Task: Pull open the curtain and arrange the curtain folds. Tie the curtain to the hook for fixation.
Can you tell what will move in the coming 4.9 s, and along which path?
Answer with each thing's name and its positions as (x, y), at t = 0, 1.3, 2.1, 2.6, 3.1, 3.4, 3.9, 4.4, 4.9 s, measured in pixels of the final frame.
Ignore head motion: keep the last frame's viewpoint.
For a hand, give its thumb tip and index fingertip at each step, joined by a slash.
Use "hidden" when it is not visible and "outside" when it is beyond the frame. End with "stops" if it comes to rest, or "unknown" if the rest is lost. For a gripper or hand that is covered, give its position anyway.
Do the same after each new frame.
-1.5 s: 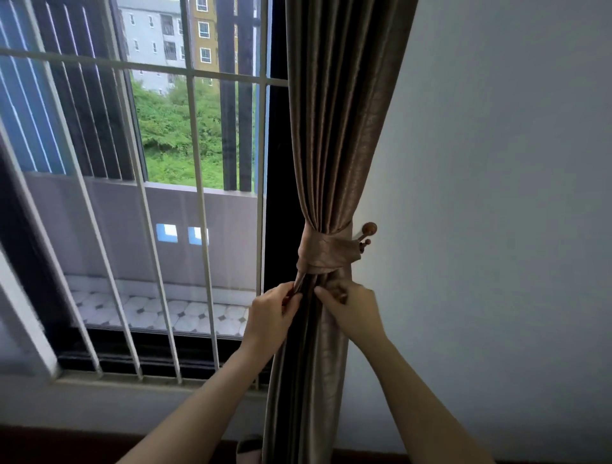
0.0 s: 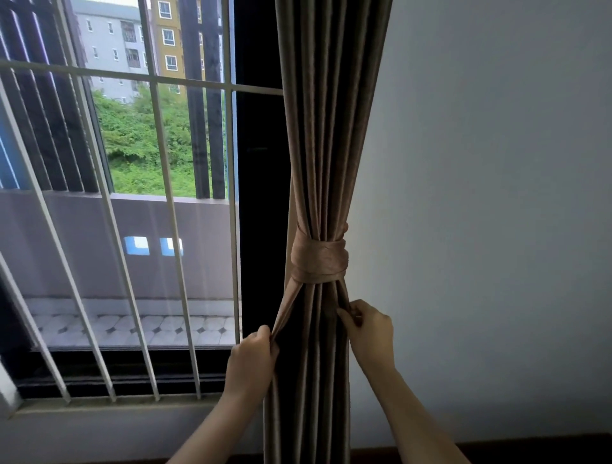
brown pleated curtain: (321, 215) (321, 228) (326, 225) (321, 220) (320, 217) (320, 220) hidden hidden hidden
left hand: (272, 340)/(269, 348) (297, 332)/(292, 340) (275, 311)/(270, 317) (287, 321)/(293, 317) (293, 309)/(283, 315) (226, 285)/(227, 288) outside outside unknown
right hand: (341, 309)/(346, 320) (335, 316)/(337, 310) (346, 297)/(347, 297) (329, 307)/(338, 316) (345, 291)/(349, 287) (265, 297)/(263, 291) outside/(26, 235) outside unknown

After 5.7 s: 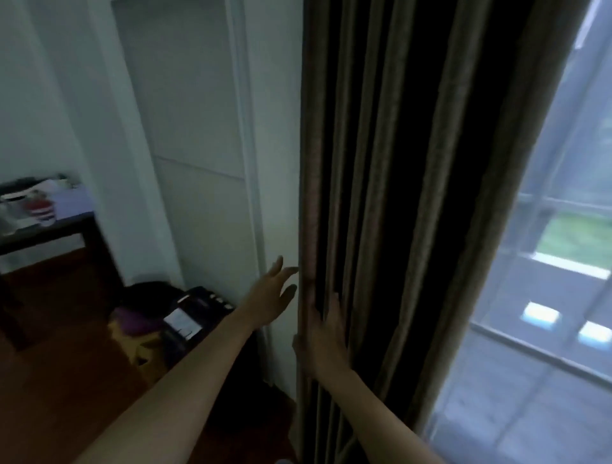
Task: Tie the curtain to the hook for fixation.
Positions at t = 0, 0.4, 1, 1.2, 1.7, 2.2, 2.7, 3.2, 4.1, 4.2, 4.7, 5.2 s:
brown pleated curtain: (402, 210) (408, 222) (409, 223) (410, 233) (398, 253) (400, 250) (390, 248) (398, 251) (397, 252) (399, 251) (400, 255) (380, 245)
left hand: (294, 285)/(296, 266) (314, 276)/(321, 260) (290, 272)/(309, 258) (299, 273)/(317, 261) (312, 294)/(303, 293) (302, 279)/(301, 284) (305, 281)/(291, 284) (309, 285)/(303, 288) (315, 292)/(303, 296) (315, 295)/(314, 295) (324, 305)/(309, 302) (304, 279)/(314, 275)
right hand: (295, 329)/(314, 293) (301, 309)/(322, 281) (301, 317)/(322, 291) (293, 330)/(315, 304) (287, 347)/(306, 319) (320, 289)/(349, 271) (290, 344)/(306, 316) (324, 334)/(332, 309) (300, 347)/(314, 313) (298, 347)/(314, 313) (290, 354)/(311, 317) (351, 282)/(397, 274)

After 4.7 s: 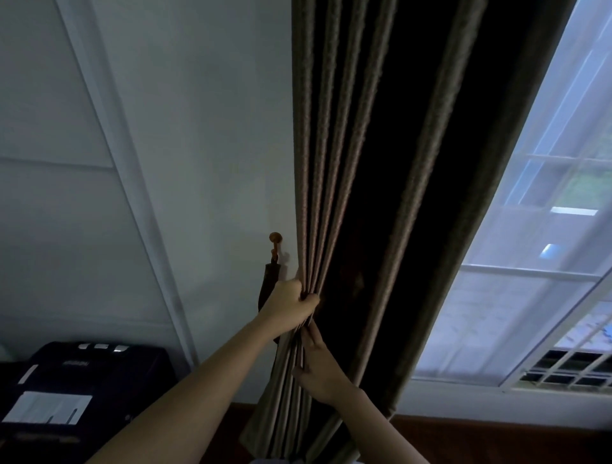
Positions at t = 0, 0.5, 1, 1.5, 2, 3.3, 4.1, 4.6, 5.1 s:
brown pleated curtain: (378, 220) (348, 216) (350, 215) (352, 229) (328, 228) (297, 223) (269, 213) (210, 196) (216, 199)
brown fabric curtain tieback: (267, 295) (267, 295) (267, 295) (267, 295) (267, 295) (267, 295) (267, 295) (267, 295) (281, 260)
left hand: (317, 296)/(305, 300) (280, 277)/(283, 268) (289, 287)/(294, 291) (297, 279)/(295, 282) (300, 284)/(305, 275) (292, 281)/(287, 274) (300, 290)/(279, 272) (229, 251)/(215, 236) (238, 246)/(224, 230)
right hand: (291, 364)/(295, 314) (347, 262)/(391, 239) (302, 323)/(302, 294) (299, 350)/(302, 306) (360, 298)/(358, 263) (326, 260)/(314, 247) (266, 293)/(260, 291) (257, 264)/(262, 266) (274, 289)/(276, 298)

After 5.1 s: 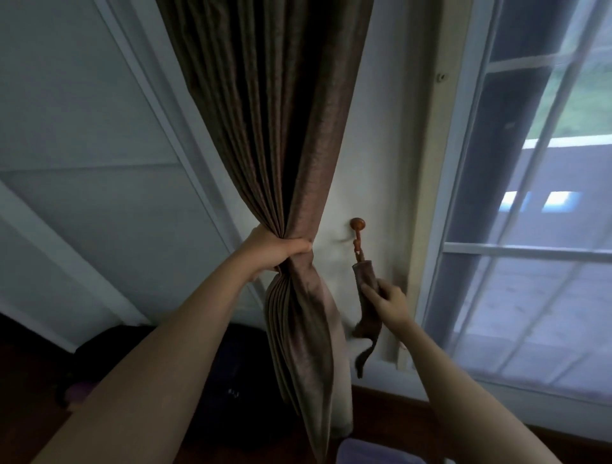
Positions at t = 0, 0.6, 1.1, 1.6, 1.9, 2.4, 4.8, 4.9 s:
brown pleated curtain: (282, 187) (385, 184) (460, 171) (462, 159) (469, 160) (452, 184) (453, 182) (457, 186)
brown fabric curtain tieback: (369, 308) (543, 285) (485, 338) (431, 336) (412, 306) (432, 288) (446, 320) (448, 322)
left hand: (312, 244)/(295, 223) (411, 263)/(379, 241) (501, 252)/(462, 240) (500, 241)/(467, 226) (509, 247)/(473, 231) (419, 306)/(419, 277) (423, 260)/(439, 255) (422, 260)/(438, 264)
right hand: (360, 287)/(363, 298) (522, 273)/(555, 279) (470, 330)/(466, 326) (440, 302)/(459, 289) (423, 282)/(457, 272) (426, 287)/(446, 259) (460, 271)/(453, 261) (464, 271)/(462, 266)

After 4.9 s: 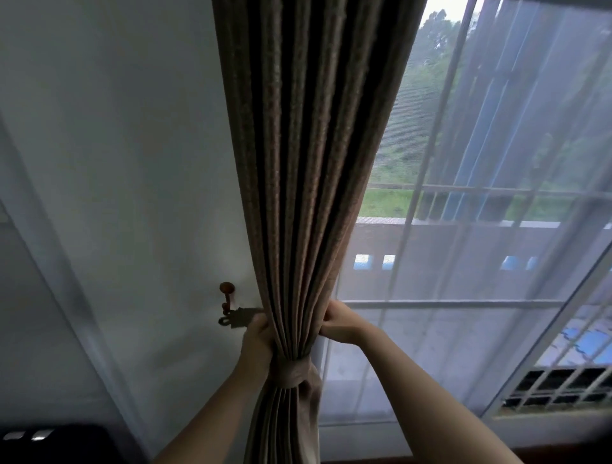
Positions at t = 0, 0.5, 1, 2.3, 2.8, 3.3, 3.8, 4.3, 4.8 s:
brown pleated curtain: (298, 258) (302, 259) (297, 261) (292, 267) (290, 269) (282, 283) (290, 289) (282, 291) (278, 282)
brown fabric curtain tieback: (291, 371) (291, 363) (289, 365) (287, 363) (291, 366) (292, 367) (293, 355) (290, 354) (280, 354)
left hand: (275, 319)/(284, 322) (282, 317)/(292, 322) (271, 314)/(273, 315) (263, 326)/(267, 329) (301, 378)/(289, 385) (285, 379)/(276, 377) (289, 366)/(279, 364) (289, 352)/(279, 355) (268, 357)/(267, 356)
right hand: (307, 325)/(306, 321) (317, 321)/(326, 322) (311, 321)/(317, 313) (332, 368)/(341, 376) (297, 463)/(288, 419) (305, 365)/(298, 377) (299, 378)/(296, 373) (255, 401)/(275, 360) (250, 391)/(280, 356)

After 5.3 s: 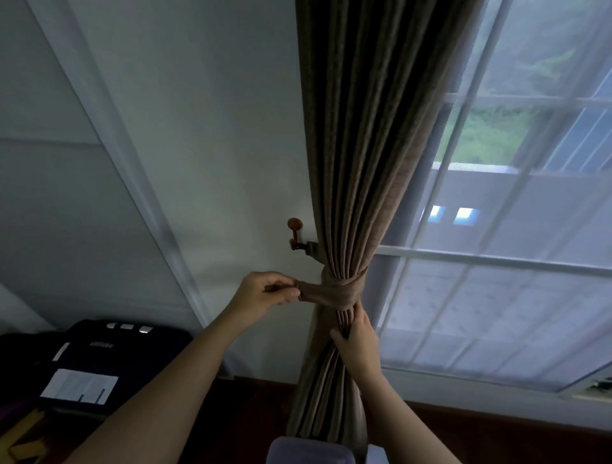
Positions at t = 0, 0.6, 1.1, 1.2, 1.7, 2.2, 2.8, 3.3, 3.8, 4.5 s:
brown pleated curtain: (350, 215) (357, 200) (356, 203) (357, 202) (357, 202) (350, 203) (351, 209) (335, 223) (319, 229) (343, 231)
brown fabric curtain tieback: (337, 291) (321, 263) (316, 264) (313, 263) (305, 262) (316, 265) (304, 273) stops
left hand: (296, 292)/(299, 285) (290, 236)/(290, 235) (291, 237)/(296, 239) (291, 239)/(295, 239) (290, 246)/(294, 243) (301, 251)/(299, 254) (302, 286)/(309, 278) (298, 316)/(293, 319) (291, 320)/(279, 327) (294, 326)/(285, 336)
right hand: (334, 330)/(356, 290) (328, 321)/(354, 281) (319, 317)/(349, 283) (318, 318)/(347, 282) (306, 319)/(343, 276) (353, 291)/(350, 287) (351, 305)/(353, 284) (319, 326)/(328, 312) (322, 310)/(314, 305) (348, 329)/(355, 332)

